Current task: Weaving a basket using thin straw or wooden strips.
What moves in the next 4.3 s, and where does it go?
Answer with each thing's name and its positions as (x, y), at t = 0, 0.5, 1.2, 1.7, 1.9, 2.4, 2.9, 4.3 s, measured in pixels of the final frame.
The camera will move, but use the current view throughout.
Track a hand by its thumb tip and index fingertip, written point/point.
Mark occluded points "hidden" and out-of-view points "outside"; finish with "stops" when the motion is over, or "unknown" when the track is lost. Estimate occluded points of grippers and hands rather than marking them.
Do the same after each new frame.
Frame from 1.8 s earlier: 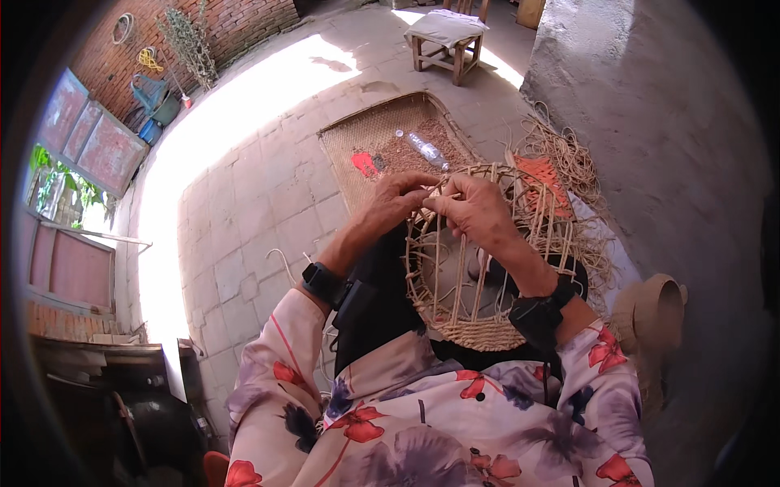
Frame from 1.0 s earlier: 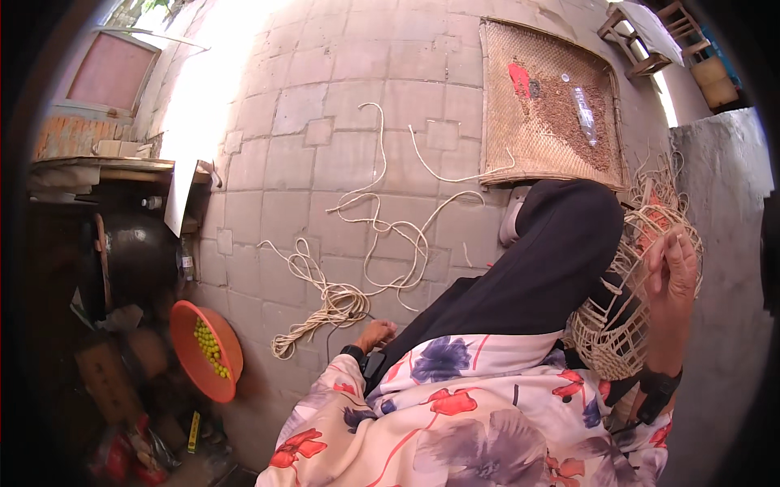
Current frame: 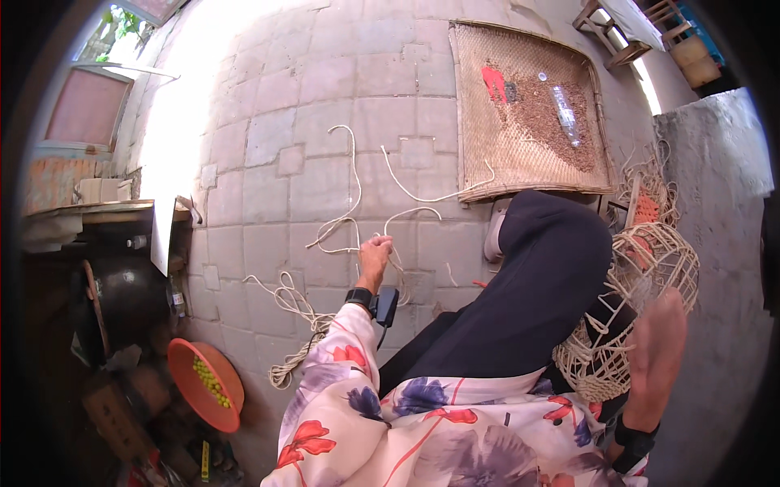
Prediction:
long pale straw cord: (386, 234) (246, 138) (264, 197) (261, 256) (303, 271) (339, 249) (339, 249) hidden
left hand: (389, 244)/(387, 238) (231, 171)/(246, 147) (248, 249)/(253, 220) (249, 287)/(254, 283) (285, 297)/(284, 286) (310, 339)/(299, 334) (317, 309)/(322, 308) (620, 272)/(611, 277)
right hand: (670, 300)/(659, 316) (673, 332)/(658, 341) (672, 340)/(657, 345) (656, 320)/(643, 329) (659, 322)/(647, 330) (662, 331)/(651, 340) (680, 371)/(665, 379) (672, 388)/(665, 390)

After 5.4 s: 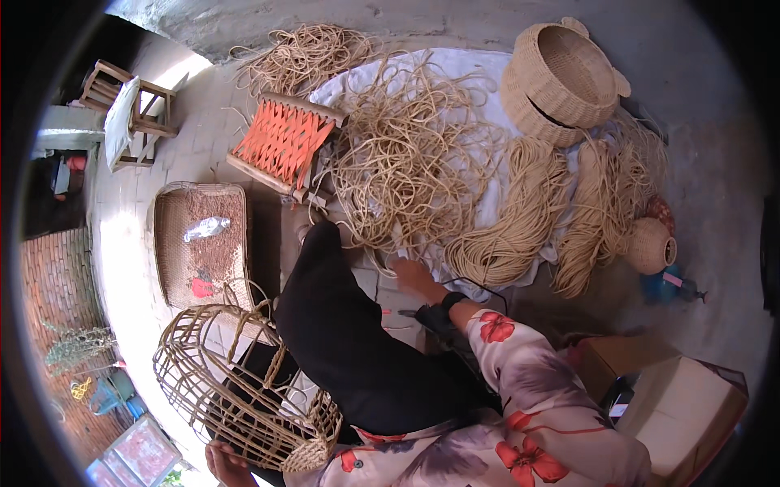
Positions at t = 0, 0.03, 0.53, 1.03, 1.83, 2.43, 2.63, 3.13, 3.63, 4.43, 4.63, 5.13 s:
unfinished woven basket frame: (247, 387) (247, 386) (247, 380) (250, 384) (250, 382) (249, 382) (251, 375) (250, 395) (241, 418) stops
short tan straw cord: hidden hidden hidden hidden hidden (401, 234) (406, 233) hidden (256, 464) (229, 476) outside (213, 473)
left hand: (209, 444)/(217, 439) (209, 443)/(217, 438) (206, 440)/(212, 434) (212, 443)/(218, 436) (207, 441)/(216, 435) (208, 440)/(215, 435) (207, 435)/(214, 430) (217, 456)/(226, 457) (237, 467)/(251, 464) (238, 477)/(259, 473) outside/(252, 474) (222, 473)/(228, 447)
right hand: (395, 275)/(398, 270) (392, 282)/(394, 277) (391, 310)/(393, 305) (448, 206)/(444, 213) (472, 217)/(471, 219) (405, 238)/(403, 233) (409, 240)/(412, 239) unknown

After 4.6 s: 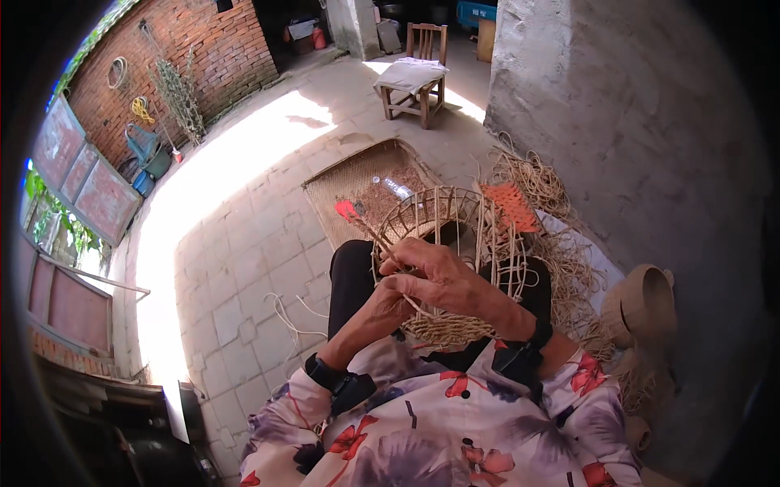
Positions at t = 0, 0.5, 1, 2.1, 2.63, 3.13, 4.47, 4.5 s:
short tan straw cord: (392, 258) (424, 246) (427, 248) (441, 270) (438, 273) (424, 257) (432, 285) (431, 285)
left hand: (426, 283)/(433, 283) (427, 254)/(434, 257) (417, 264)/(418, 266) (434, 279)/(432, 280) (430, 279)/(428, 280) (414, 267)/(418, 272) (421, 278)/(423, 283) (421, 279)/(423, 283)
right hand: (397, 270)/(394, 253) (414, 263)/(411, 258) (449, 236)/(447, 230) (442, 268)/(443, 272) (437, 278)/(439, 275) (461, 263)/(455, 260) (442, 291)/(434, 280) (442, 291)/(433, 280)

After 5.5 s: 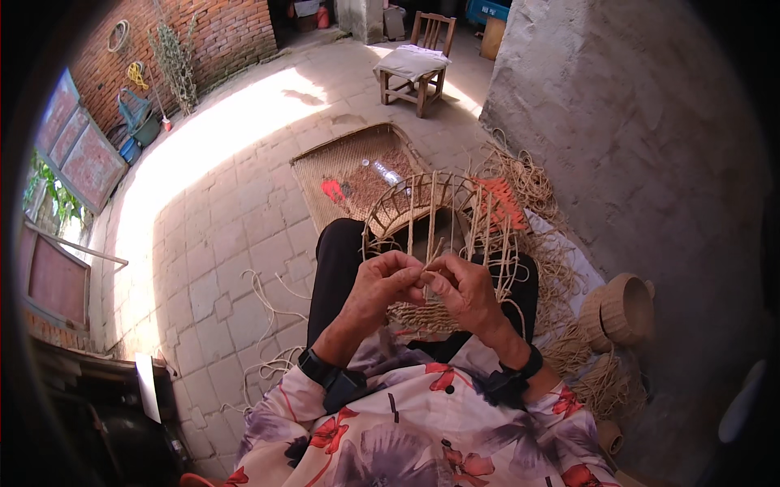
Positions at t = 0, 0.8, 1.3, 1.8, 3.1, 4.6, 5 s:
short tan straw cord: (427, 268) (434, 265) (421, 279) (444, 265) (444, 269) (450, 273) (455, 274)
left hand: (416, 267)/(419, 268) (431, 274)/(429, 266) (433, 276)/(433, 277) (436, 275)/(428, 273) (438, 273)/(436, 283) (445, 280)/(442, 282) (453, 281)/(447, 273)
right hand: (430, 275)/(431, 272) (441, 251)/(439, 257) (444, 253)/(444, 261) (448, 274)/(447, 290) (460, 279)/(454, 271) (455, 277)/(456, 275) (459, 257)/(462, 274)

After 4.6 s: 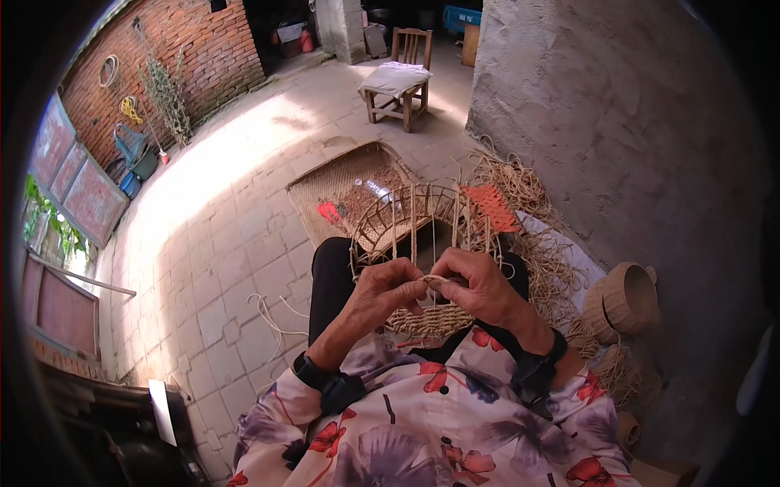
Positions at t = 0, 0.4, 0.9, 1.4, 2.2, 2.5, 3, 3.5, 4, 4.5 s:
short tan straw cord: (430, 279) (436, 279) (437, 273) (434, 278) (438, 273) (435, 267) (436, 275) (435, 270) (435, 268) (433, 262)
left hand: (425, 285)/(424, 288) (434, 286)/(428, 279) (427, 278)/(424, 274) (430, 288)/(424, 289) (437, 284)/(433, 275) (423, 278)/(425, 273) (430, 283)/(425, 281) (430, 274)/(428, 273) (429, 274)/(424, 271) (428, 269)/(429, 262)
right hand: (434, 282)/(437, 280) (436, 262)/(442, 278) (448, 274)/(456, 266) (447, 275)/(444, 274) (442, 266)/(446, 273) (441, 268)/(448, 277) (446, 268)/(448, 279) (442, 273)/(444, 271) (447, 275)/(447, 273) (444, 268)/(447, 266)

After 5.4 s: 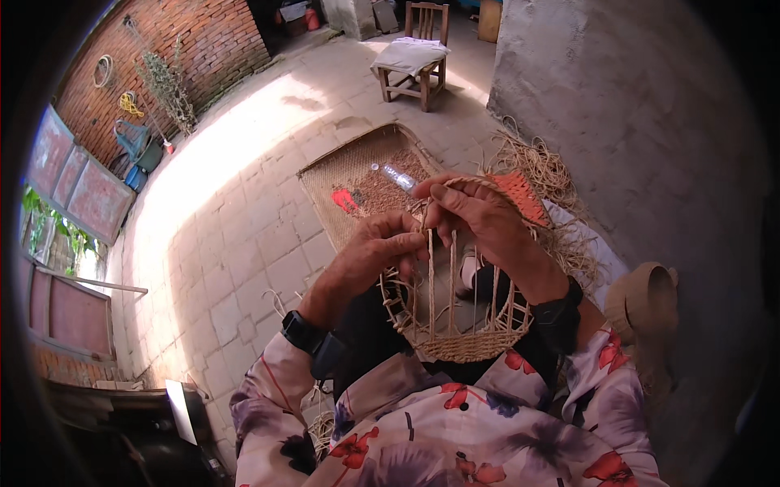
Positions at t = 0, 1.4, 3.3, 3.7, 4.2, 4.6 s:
short tan straw cord: (448, 186) (419, 181) (412, 254) (420, 283) stops
left hand: (420, 234)/(422, 237) (392, 212)/(396, 223) (404, 212)/(400, 217) (397, 331)/(399, 328) (414, 340)/(423, 329) (412, 333)/(419, 317)
right hand: (436, 191)/(420, 201) (389, 193)/(406, 194) (422, 278)/(430, 274) (428, 305)/(434, 298) (432, 313)/(431, 304) (441, 329)/(436, 317)

